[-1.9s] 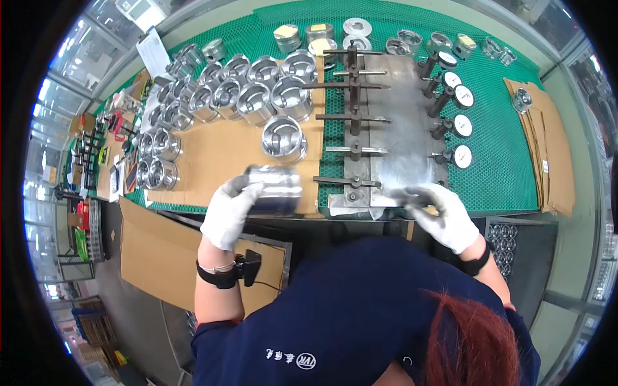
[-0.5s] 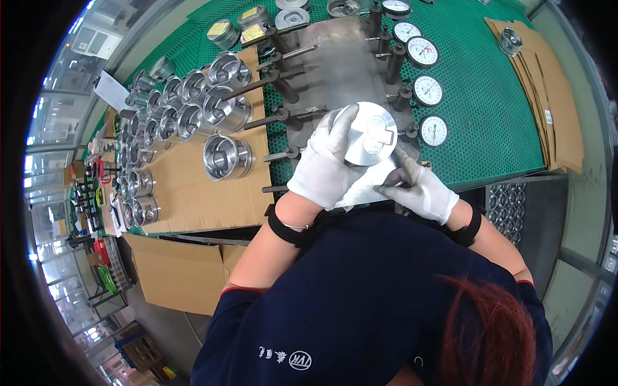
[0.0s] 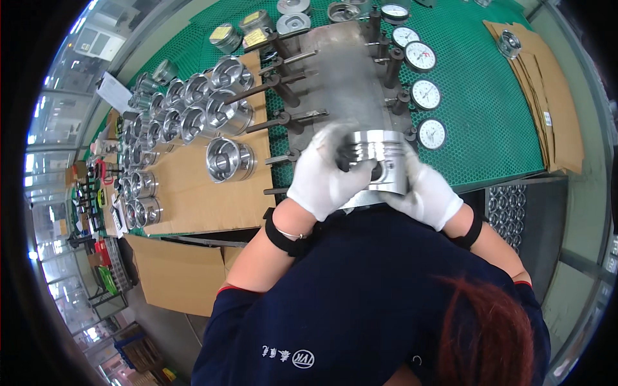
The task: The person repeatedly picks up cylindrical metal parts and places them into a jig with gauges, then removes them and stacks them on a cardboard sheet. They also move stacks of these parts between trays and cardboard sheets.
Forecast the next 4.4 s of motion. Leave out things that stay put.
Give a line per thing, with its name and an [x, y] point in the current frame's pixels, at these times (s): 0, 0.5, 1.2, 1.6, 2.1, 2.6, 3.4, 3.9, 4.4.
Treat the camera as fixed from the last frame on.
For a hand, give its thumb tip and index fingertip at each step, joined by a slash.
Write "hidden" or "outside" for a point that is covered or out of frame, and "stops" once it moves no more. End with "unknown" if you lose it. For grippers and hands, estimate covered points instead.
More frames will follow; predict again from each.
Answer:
aluminium piston: [375, 162] [478, 82] [435, 49] stops
aluminium piston: [230, 160] [229, 158] [228, 207] [358, 178] [366, 157] [367, 138] [496, 126] [473, 76] [457, 54]
aluminium piston: [174, 126] [174, 126] [174, 126] [174, 126] [174, 126] [174, 126] [174, 126] [170, 137] [175, 164]
aluminium piston: [178, 95] [178, 95] [178, 95] [178, 95] [178, 95] [178, 95] [178, 95] [174, 106] [169, 131]
aluminium piston: [159, 103] [159, 103] [159, 103] [159, 103] [159, 103] [159, 103] [159, 103] [156, 113] [151, 140]
left hand: [366, 164]/[353, 127] [233, 180]/[223, 171] [214, 203]/[210, 199] [326, 182]/[336, 162] [369, 183]/[355, 129] [372, 169]/[353, 109] [197, 110]/[187, 98] [172, 133]/[173, 118] [168, 154]/[165, 144]
right hand: [387, 188]/[398, 131] [491, 87]/[484, 78] [466, 72]/[459, 61] [373, 216]/[367, 123] [387, 195]/[389, 141] [383, 192]/[394, 147] [494, 142]/[496, 115] [478, 83]/[473, 83] [493, 88]/[488, 88]

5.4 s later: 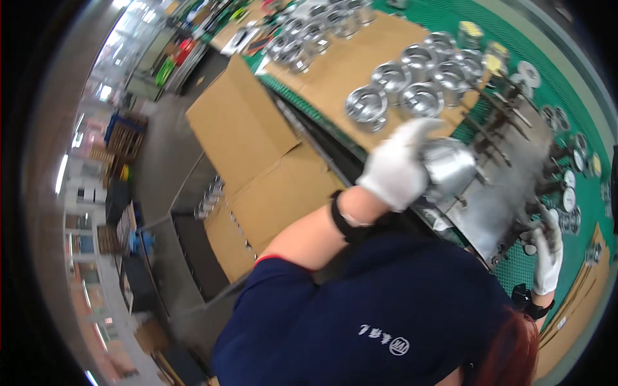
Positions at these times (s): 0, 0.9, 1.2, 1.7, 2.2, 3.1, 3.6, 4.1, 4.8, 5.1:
aluminium piston: [446, 169] [504, 212] [510, 203] [510, 203] [556, 273] [577, 242] stops
aluminium piston: [367, 106] [367, 106] [367, 106] [367, 106] [367, 106] [365, 132] [495, 215] [500, 212] [511, 204] [513, 205]
left hand: [436, 164]/[441, 124] [488, 230]/[520, 189] [493, 224]/[523, 180] [492, 224]/[522, 178] [502, 178]/[517, 149] [374, 107]/[372, 119] [471, 205]/[474, 193] [486, 227]/[518, 193] [492, 220]/[525, 185] [496, 220]/[522, 189]
right hand: [536, 232]/[541, 208] [491, 249]/[519, 219] [479, 247]/[500, 225] [479, 246]/[501, 225] [551, 271]/[560, 252] [571, 264]/[570, 256] [480, 240]/[528, 197] [478, 248]/[499, 225] [481, 242]/[501, 225] [482, 243]/[508, 224]

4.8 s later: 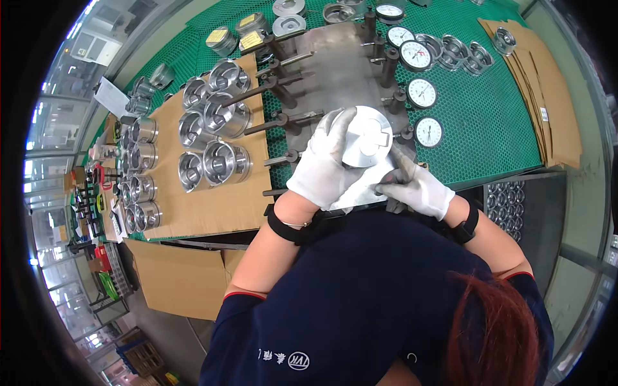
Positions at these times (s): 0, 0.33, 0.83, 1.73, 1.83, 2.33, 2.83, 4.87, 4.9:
aluminium piston: [365, 137] [366, 137] [502, 98] [500, 68] stops
aluminium piston: [226, 163] [226, 163] [226, 163] [246, 189] [276, 176] [366, 157] [368, 141] [516, 92] [516, 92]
aluminium piston: [192, 171] [192, 171] [192, 171] [192, 171] [192, 171] [192, 171] [192, 171] [240, 193] [249, 188]
left hand: [367, 167]/[354, 110] [368, 165]/[354, 118] [233, 151]/[218, 133] [222, 182]/[240, 180] [245, 179]/[267, 172] [339, 194]/[330, 151] [370, 171]/[355, 116] [218, 177]/[238, 181] [222, 175]/[245, 177]
right hand: [381, 191]/[389, 147] [382, 192]/[391, 143] [510, 112]/[497, 108] [503, 91]/[495, 83] [474, 107]/[463, 87] [379, 191]/[368, 121] [382, 190]/[389, 148] [509, 95]/[502, 84] [501, 92]/[491, 78]

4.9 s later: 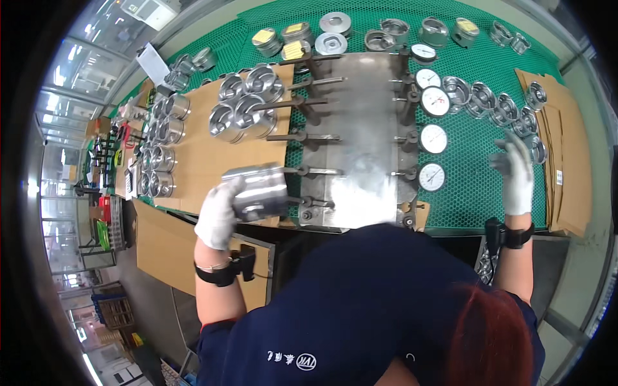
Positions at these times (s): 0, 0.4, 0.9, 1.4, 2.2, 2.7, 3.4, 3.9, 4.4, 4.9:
aluminium piston: [257, 192] [359, 206] [369, 183] [371, 169] [414, 201] [513, 164] [513, 141] stops
aluminium piston: [255, 116] [255, 116] [255, 116] [255, 116] [255, 116] [252, 130] [239, 159] [236, 202] [360, 197] [369, 175]
aluminium piston: [264, 83] [264, 83] [264, 83] [264, 83] [264, 83] [256, 93] [247, 121] [234, 156] stops
aluminium piston: [226, 122] [226, 122] [226, 122] [226, 122] [226, 122] [213, 126] [204, 149] [202, 188] stops
aluminium piston: [233, 90] [233, 90] [233, 90] [233, 90] [233, 90] [226, 96] [217, 117] [207, 153] stops
left hand: [235, 176]/[255, 182] [322, 214]/[323, 199] [363, 209]/[361, 159] [364, 198]/[364, 145] [364, 202]/[377, 176] [244, 124]/[244, 96] [232, 149]/[231, 132] [230, 201]/[218, 169] [329, 224]/[338, 169] [367, 203]/[361, 145]
right hand: [512, 147]/[507, 131] [363, 236]/[370, 161] [378, 226]/[396, 179] [374, 218]/[395, 178] [427, 209]/[417, 160] [515, 163]/[511, 161] [524, 150]/[529, 144] [475, 137]/[477, 112] [368, 229]/[373, 160] [379, 220]/[389, 184]

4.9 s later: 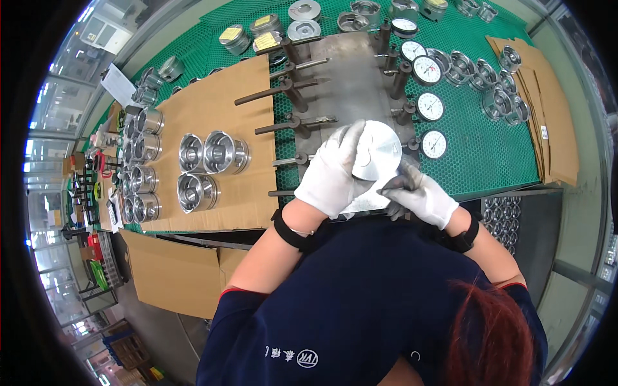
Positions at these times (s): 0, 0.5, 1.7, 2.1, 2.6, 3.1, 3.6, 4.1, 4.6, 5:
aluminium piston: [374, 151] [373, 145] [477, 107] [477, 98] stops
aluminium piston: [225, 153] [225, 153] [225, 151] [232, 201] [367, 183] [372, 159] [373, 145] [373, 144] [445, 171] [457, 105]
left hand: [375, 180]/[362, 120] [372, 176]/[360, 115] [246, 153]/[223, 145] [222, 183]/[225, 191] [332, 195]/[329, 195] [371, 187]/[363, 129] [372, 176]/[362, 117] [378, 175]/[361, 116] [362, 190]/[363, 143] [210, 184]/[196, 181]
right hand: [388, 197]/[390, 160] [386, 194]/[393, 156] [481, 106]/[474, 105] [481, 109]/[485, 102] [376, 216]/[377, 132] [387, 204]/[390, 157] [385, 199]/[394, 157] [382, 198]/[396, 156] [468, 167]/[442, 132] [462, 107]/[454, 109]

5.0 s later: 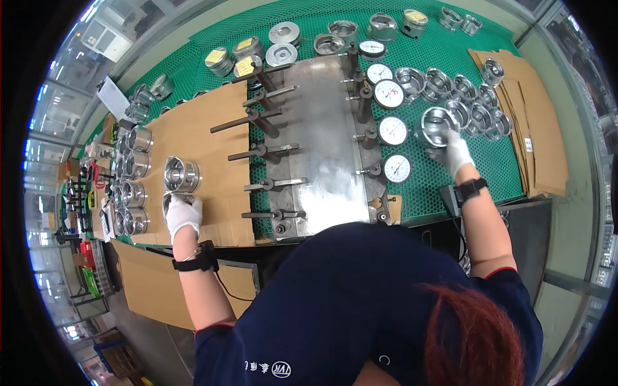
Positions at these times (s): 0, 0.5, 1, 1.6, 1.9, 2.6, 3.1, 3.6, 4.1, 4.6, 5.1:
aluminium piston: [437, 126] [430, 115] stops
aluminium piston: [180, 206] [203, 219] [328, 202] [337, 175] [333, 172] [335, 171] [500, 166] [506, 157] [500, 160] stops
aluminium piston: [182, 175] [182, 175] [182, 175] [182, 175] [182, 175] [182, 175] [182, 175] [188, 189] [298, 209] [331, 191] [335, 173]
left hand: [195, 197]/[183, 193] [195, 200]/[198, 207] [303, 212]/[302, 205] [343, 199]/[330, 150] [343, 197]/[329, 144] [343, 195]/[328, 145] [202, 156]/[186, 138] [190, 195]/[185, 189] [266, 214]/[284, 192] [334, 215]/[324, 161] [340, 198]/[331, 142]
right hand: [442, 128]/[434, 130] [445, 133]/[451, 121] [343, 229]/[345, 154] [353, 223]/[363, 182] [355, 223]/[366, 179] [353, 221]/[364, 179] [509, 170]/[499, 165] [512, 164]/[509, 162] [336, 239]/[333, 163] [343, 214]/[342, 157] [354, 222]/[365, 180]

